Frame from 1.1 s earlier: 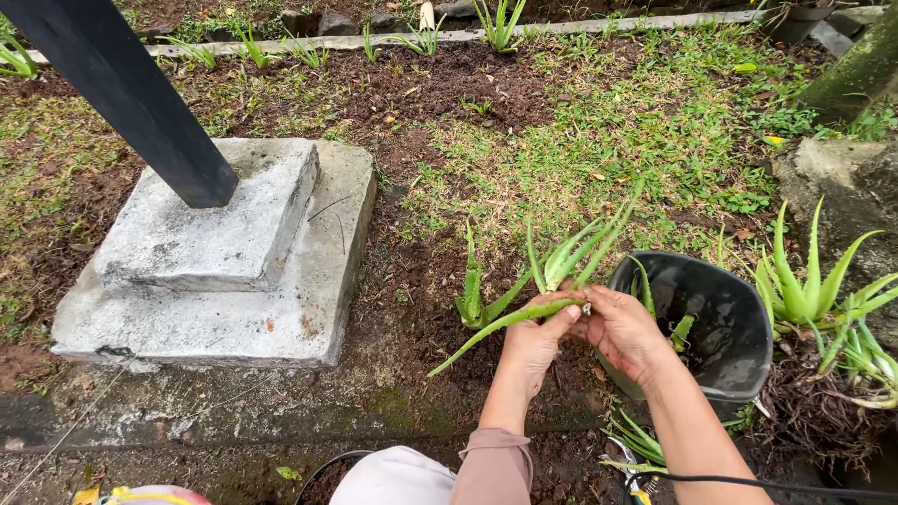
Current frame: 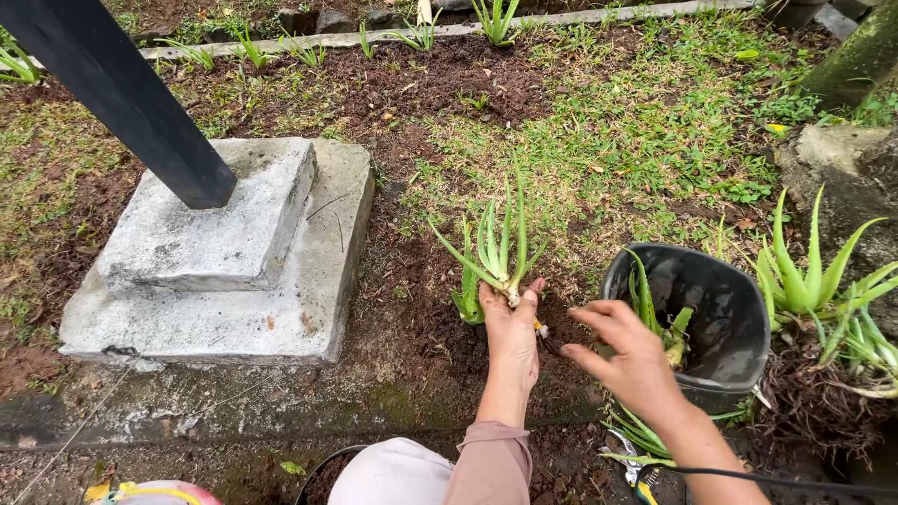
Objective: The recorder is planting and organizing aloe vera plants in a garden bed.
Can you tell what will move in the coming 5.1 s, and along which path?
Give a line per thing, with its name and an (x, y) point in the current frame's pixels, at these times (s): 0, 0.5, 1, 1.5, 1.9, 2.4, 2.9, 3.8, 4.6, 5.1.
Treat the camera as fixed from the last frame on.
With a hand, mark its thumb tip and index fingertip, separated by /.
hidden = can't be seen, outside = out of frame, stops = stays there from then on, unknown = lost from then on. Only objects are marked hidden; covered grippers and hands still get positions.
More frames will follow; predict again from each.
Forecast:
small aloe vera plant with bare roots: (501, 272) (475, 274) (479, 290) (475, 279) (486, 285) (468, 287) (490, 264) (478, 273) (473, 293) (495, 283)
left hand: (535, 292)/(500, 265) (509, 279)/(489, 263) (528, 283)/(509, 279) (550, 300)/(538, 272) (544, 303)/(541, 290) (527, 298)/(525, 288) (529, 289)/(541, 289) (535, 287)/(539, 288) (544, 291)/(537, 284) (560, 298)/(553, 296)
right hand: (579, 342)/(583, 306) (597, 328)/(592, 318) (628, 321)/(622, 303) (576, 315)/(569, 321) (560, 326)/(560, 303) (568, 337)/(564, 322) (561, 353)/(560, 333) (595, 327)/(587, 319) (567, 317)/(580, 325) (588, 328)/(600, 335)

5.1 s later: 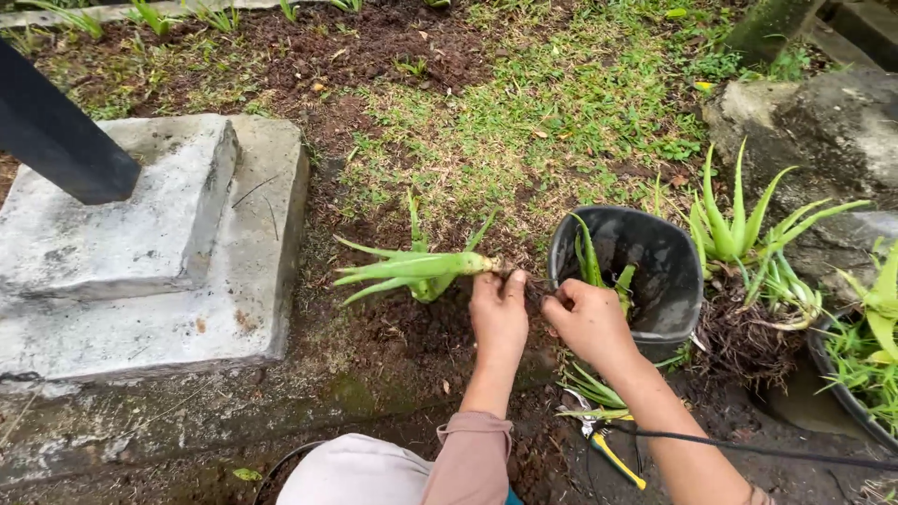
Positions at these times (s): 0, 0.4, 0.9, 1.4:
small aloe vera plant with bare roots: (452, 264) (402, 249) (472, 243) (468, 233)
black plastic bucket: (629, 281) (629, 281) (643, 285) (791, 389)
left hand: (518, 273)/(512, 272) (477, 263)/(472, 258) (504, 289)/(485, 263) (501, 270)/(489, 258)
right hand: (547, 302)/(560, 307) (634, 287)/(647, 289) (688, 310)/(696, 306) (886, 429)/(868, 435)

